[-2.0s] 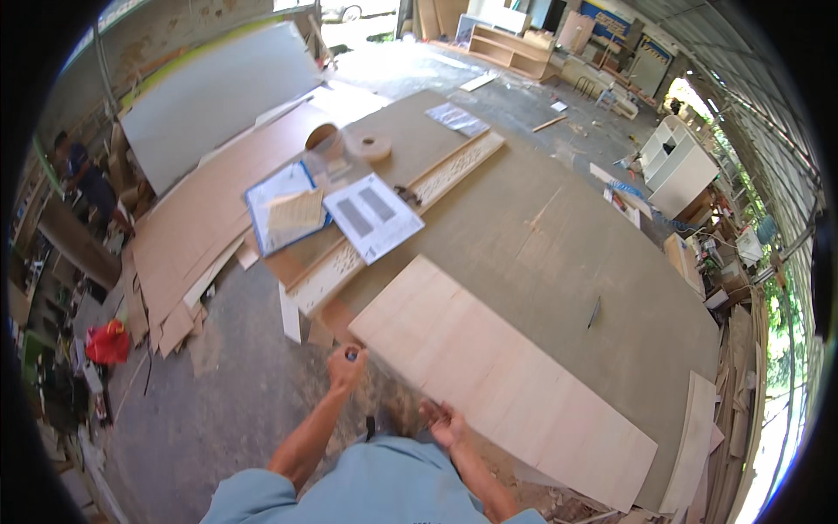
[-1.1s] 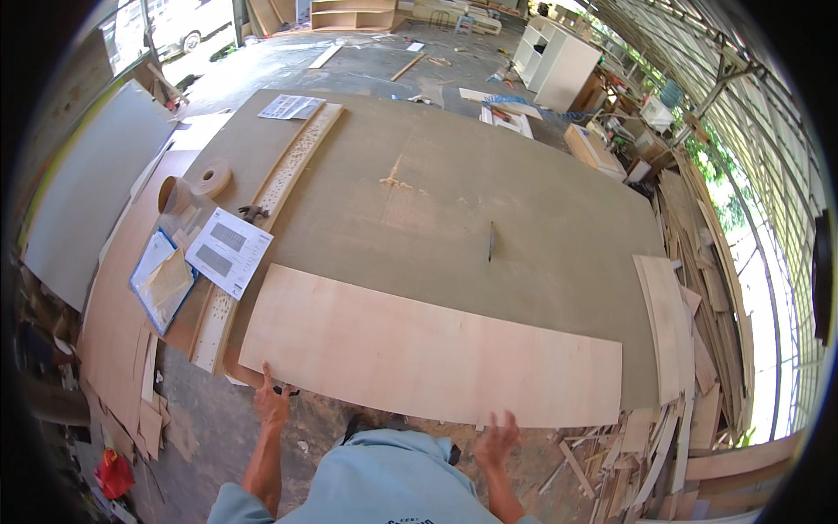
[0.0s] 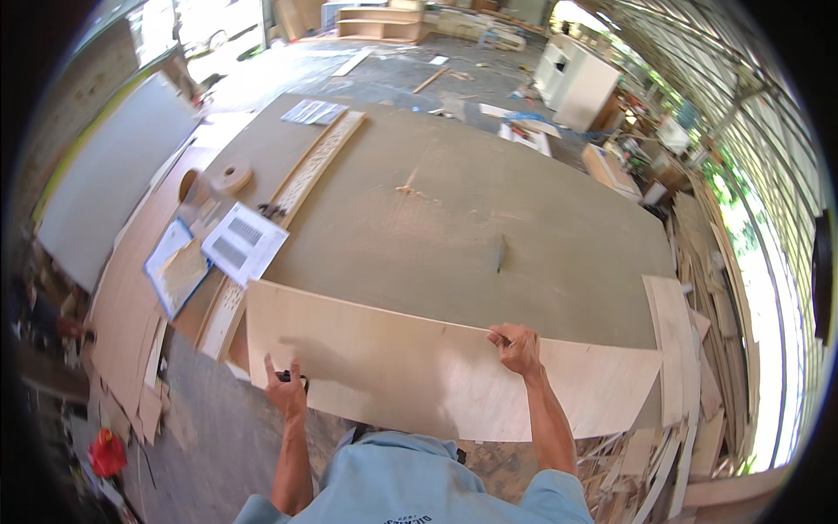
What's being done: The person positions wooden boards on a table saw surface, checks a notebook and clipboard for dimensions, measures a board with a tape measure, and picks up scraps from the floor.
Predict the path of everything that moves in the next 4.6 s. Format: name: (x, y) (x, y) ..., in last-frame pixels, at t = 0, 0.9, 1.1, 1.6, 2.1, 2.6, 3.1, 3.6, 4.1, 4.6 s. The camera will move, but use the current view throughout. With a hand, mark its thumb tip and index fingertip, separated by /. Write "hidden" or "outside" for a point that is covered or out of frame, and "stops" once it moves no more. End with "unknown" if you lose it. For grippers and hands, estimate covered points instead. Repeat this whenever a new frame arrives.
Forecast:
long pale plywood board: (443, 380) (416, 362) (415, 359) (417, 354) (424, 342) (435, 333) stops
black and yellow tape measure: (288, 379) (327, 413) (320, 402) (318, 387) (309, 364) (296, 346) (275, 285) (294, 291) stops
left hand: (295, 362)/(268, 355) (315, 395)/(319, 401) (309, 387)/(312, 394) (309, 371)/(310, 378) (318, 360)/(313, 366) (306, 338)/(301, 347) (285, 282)/(276, 276) (299, 287)/(294, 285) stops
right hand: (491, 334)/(491, 328) (464, 416)/(469, 379) (467, 439)/(476, 407) (463, 423)/(471, 398) (462, 411)/(471, 387) (461, 396)/(470, 372) (511, 334)/(539, 320) (613, 340)/(667, 344) (582, 509)/(659, 466) (558, 502)/(637, 498)

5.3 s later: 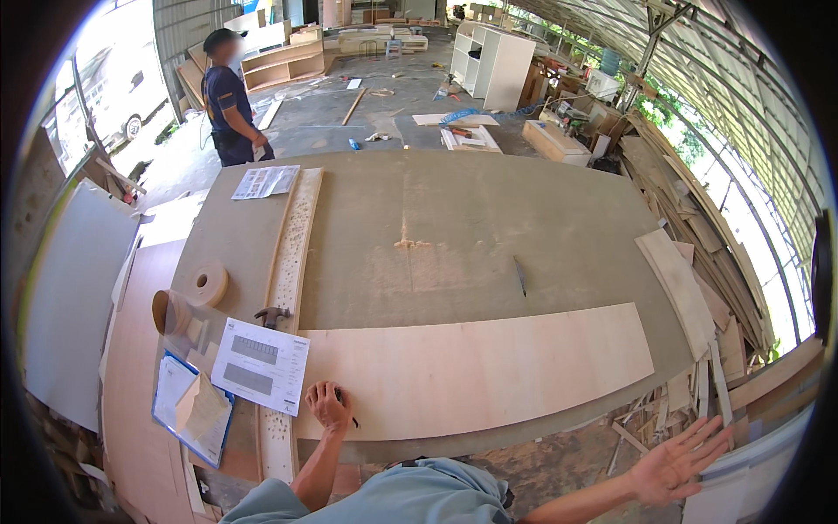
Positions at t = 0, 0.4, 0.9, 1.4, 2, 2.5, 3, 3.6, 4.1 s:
black and yellow tape measure: (334, 394) (337, 395) (336, 395) (337, 395) (335, 394) (334, 394) (334, 395) (318, 388) (308, 383)
right hand: (709, 486)/(732, 430) (689, 509)/(659, 493) (686, 482)/(649, 464) (680, 490)/(643, 466) (642, 415)/(605, 411) (605, 391)/(653, 399) (673, 439)/(699, 473) (692, 444)/(715, 474) (708, 449)/(728, 472)

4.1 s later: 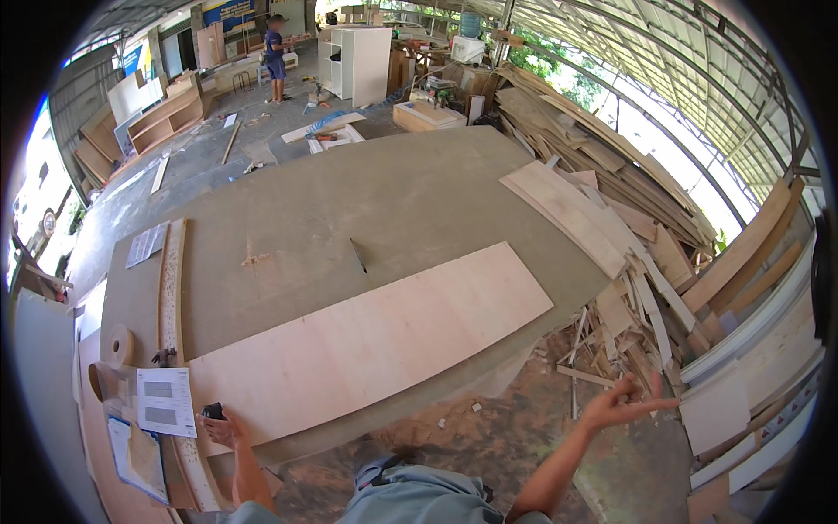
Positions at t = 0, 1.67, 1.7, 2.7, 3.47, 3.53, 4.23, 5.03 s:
right hand: (633, 378)/(676, 400) (345, 266)/(340, 212) (342, 264)/(335, 211) (313, 215)/(325, 198) (342, 230)/(343, 188) (337, 225)/(339, 179) (320, 208)/(326, 179) (411, 372)/(416, 351)

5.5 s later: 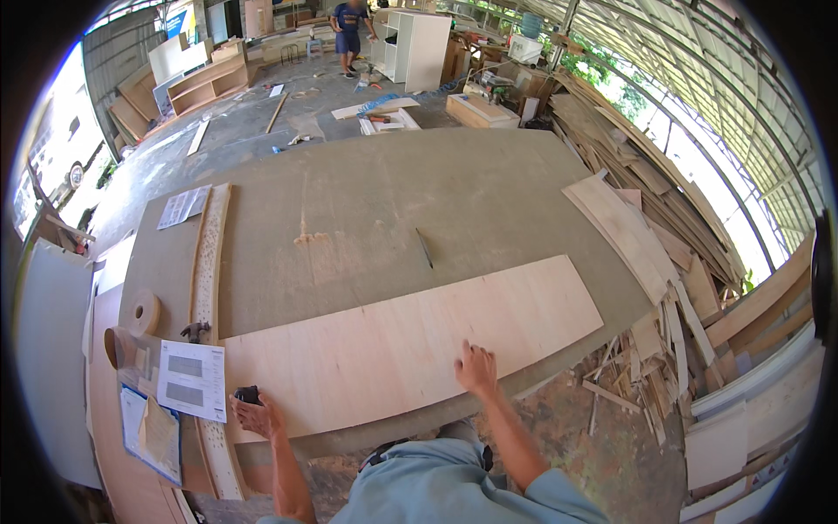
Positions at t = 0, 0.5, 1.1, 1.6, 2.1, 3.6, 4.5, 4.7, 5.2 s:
right hand: (459, 360)/(466, 335) (414, 166)/(412, 134) (409, 171)/(409, 136) (465, 365)/(471, 344) (467, 375)/(475, 353) (429, 144)/(436, 99) (427, 205)/(420, 172) (422, 228)/(416, 195) (430, 280)/(429, 250)

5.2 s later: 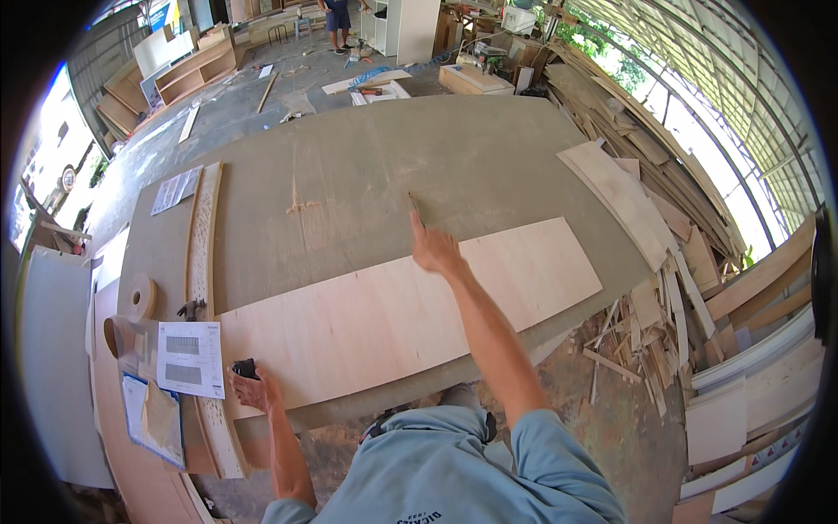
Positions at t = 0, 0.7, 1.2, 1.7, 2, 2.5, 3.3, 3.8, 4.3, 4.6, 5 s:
white sheet with two grey rectangle drawings: (190, 358) (190, 358) (190, 358) (190, 358) (190, 358) (190, 358) (190, 358) (180, 355) (151, 346) (158, 340) (158, 340)
left hand: (257, 369)/(229, 368) (257, 371)/(227, 369) (275, 413)/(244, 415) outside outside outside (204, 392)/(210, 392) (171, 368)/(169, 367) (142, 368)/(140, 376) (145, 364)/(131, 380) (259, 362)/(236, 347)
right hand: (424, 242)/(421, 212) (400, 184)/(401, 168) (425, 338)/(419, 328) (461, 437)/(461, 435) (491, 458)/(493, 453) (423, 463)/(423, 461) (474, 461)/(477, 459) (449, 419)/(449, 418) (426, 455)/(430, 453) (434, 460)/(434, 461) (484, 442)/(482, 444)

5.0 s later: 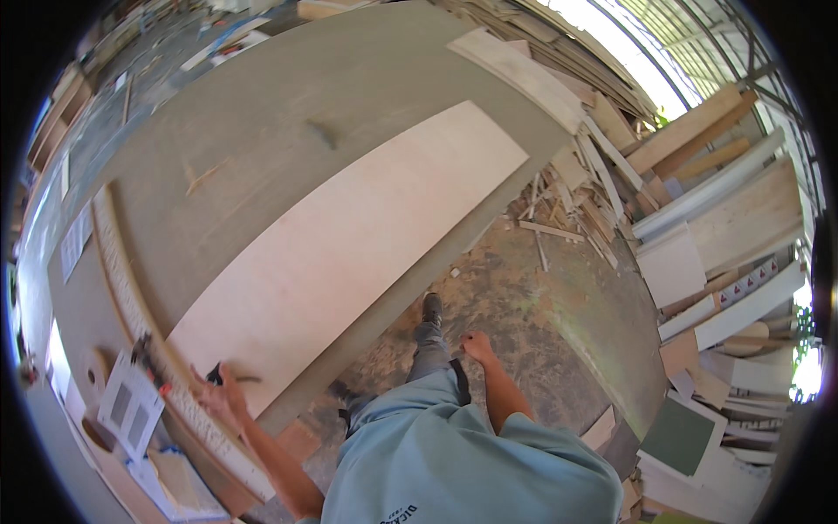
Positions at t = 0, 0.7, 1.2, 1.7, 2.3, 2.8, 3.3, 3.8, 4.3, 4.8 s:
long pale plywood board: (351, 242) (351, 242) (351, 242) (351, 242) (351, 242) (351, 242) (351, 240) (328, 255) (315, 250) (302, 236)
black and yellow tape measure: (217, 375) (204, 451) hidden hidden (215, 462) stops
left hand: (221, 368)/(193, 367) (211, 449)/(190, 443) (210, 455)/(196, 453) (280, 381)/(260, 384) (373, 390)/(356, 403) (426, 428)/(413, 441) (337, 392)/(300, 373) (290, 375)/(271, 322) (284, 369)/(264, 314) (265, 343)/(252, 293)
right hand: (463, 340)/(462, 342) (511, 267)/(508, 271) (498, 281)/(494, 284) (551, 179)/(545, 184) (543, 141)/(543, 149) (545, 140)/(546, 149) (500, 171)/(501, 159) (453, 224)/(443, 201) (446, 217)/(437, 194) (436, 202)/(427, 178)

